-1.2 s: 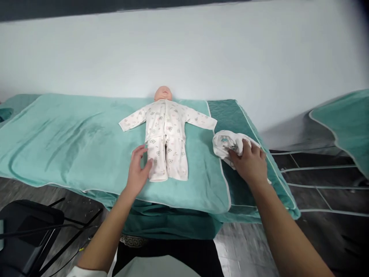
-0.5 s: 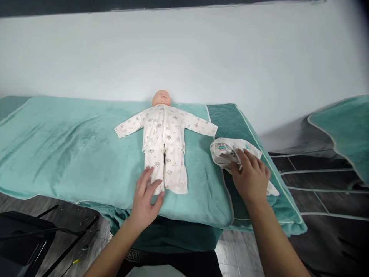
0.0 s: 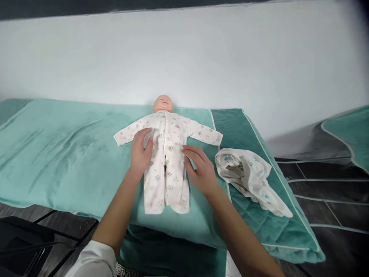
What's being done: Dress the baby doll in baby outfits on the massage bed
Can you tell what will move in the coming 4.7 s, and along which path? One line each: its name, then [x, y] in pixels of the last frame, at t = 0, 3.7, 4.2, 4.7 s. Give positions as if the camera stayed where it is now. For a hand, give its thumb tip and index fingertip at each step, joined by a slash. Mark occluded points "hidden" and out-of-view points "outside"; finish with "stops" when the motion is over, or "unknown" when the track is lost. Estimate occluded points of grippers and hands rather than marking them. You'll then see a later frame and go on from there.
left hand: [152, 138]/[153, 131] [166, 126]/[169, 123] stops

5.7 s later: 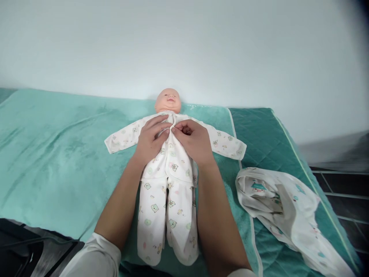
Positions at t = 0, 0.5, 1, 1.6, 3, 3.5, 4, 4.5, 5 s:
white printed baby shirt: [172, 151] [170, 150] [171, 151] [172, 152] [172, 141] [174, 140] [201, 150] [199, 162] [209, 145]
left hand: [168, 131]/[174, 127] [166, 131]/[169, 131] [168, 131]/[168, 133] [170, 131]/[175, 131] [171, 151]/[169, 152] [174, 152]/[172, 151] [128, 127]/[127, 121] [131, 132]/[137, 121] [131, 130]/[134, 120]
right hand: [174, 129]/[174, 131] [175, 129]/[175, 131] [174, 130]/[174, 132] [174, 129]/[175, 132] [174, 153]/[174, 154] [169, 153]/[174, 154] [217, 139]/[225, 131] [201, 134]/[198, 123] [142, 129]/[140, 127]

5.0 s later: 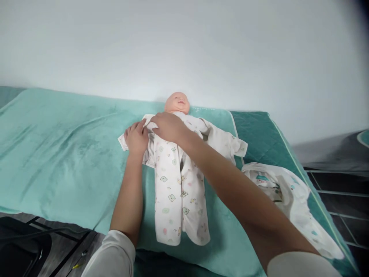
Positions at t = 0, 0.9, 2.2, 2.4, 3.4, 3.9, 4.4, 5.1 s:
baby doll: [179, 144] [188, 144] [174, 147] [181, 147] [170, 142] [173, 141] [176, 142] [176, 142]
white printed baby shirt: [216, 142] [155, 148] [207, 151] [208, 151] [210, 148] [213, 152] [224, 152] [224, 152]
left hand: [143, 129]/[145, 120] [134, 133]/[133, 122] [145, 134]/[146, 117] [170, 131]/[178, 122] [195, 120]/[199, 118] [212, 132]/[209, 125] [159, 129]/[159, 125] [172, 144]/[167, 141]
right hand: [156, 128]/[153, 126] [166, 119]/[164, 115] [217, 132]/[214, 125] [216, 131]/[212, 128] [228, 132]/[225, 129] [225, 138]/[234, 118] [198, 135]/[197, 126] unknown

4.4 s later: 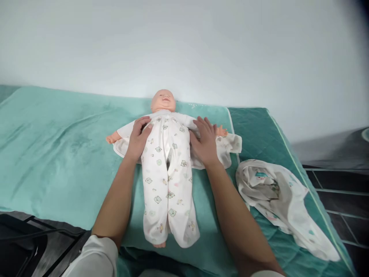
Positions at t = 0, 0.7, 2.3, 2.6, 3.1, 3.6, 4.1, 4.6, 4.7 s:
baby doll: [165, 141] [165, 141] [164, 139] [165, 130] [164, 132] [158, 162] stops
white printed baby pants: [168, 178] [170, 183] [169, 186] [168, 173] [170, 174] [171, 186] [168, 195] [166, 207] [165, 208]
left hand: [151, 127]/[151, 122] [163, 142]/[158, 139] [155, 146]/[141, 148] [156, 140]/[147, 135] [155, 139]/[147, 140] [155, 163]/[148, 161] [156, 184]/[150, 182] [148, 196]/[147, 194] [148, 198]/[148, 191]

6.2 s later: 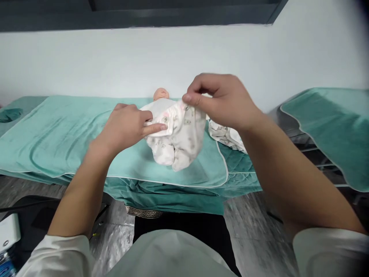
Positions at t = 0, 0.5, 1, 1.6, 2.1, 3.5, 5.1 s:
baby doll: [161, 105] [161, 105] [161, 105] [166, 113] [133, 105] [115, 110] [115, 110]
white printed baby shirt: [194, 115] [194, 115] [194, 115] [194, 115] [194, 115] [169, 134] [23, 211]
white printed baby pants: [178, 135] [159, 138] [145, 135] [146, 131] [146, 131] [167, 145] [32, 228]
left hand: [165, 126]/[144, 130] [140, 105]/[135, 106] [137, 132]/[133, 121] [168, 120]/[160, 117] [127, 107]/[126, 110] [163, 128]/[170, 114] [26, 231]/[12, 230]
right hand: [181, 95]/[191, 101] [167, 110]/[175, 114] [141, 105]/[144, 111] [166, 98]/[174, 95] [138, 92]/[145, 89] [175, 123]/[171, 128] [170, 195]/[166, 199]

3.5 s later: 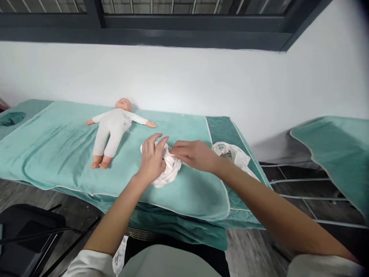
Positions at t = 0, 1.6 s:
white printed baby shirt: [167, 162] [1, 237]
white printed baby pants: [164, 175] [15, 244]
left hand: [161, 155]/[170, 141] [5, 251]/outside
right hand: [174, 155]/[169, 157] [163, 228]/[159, 229]

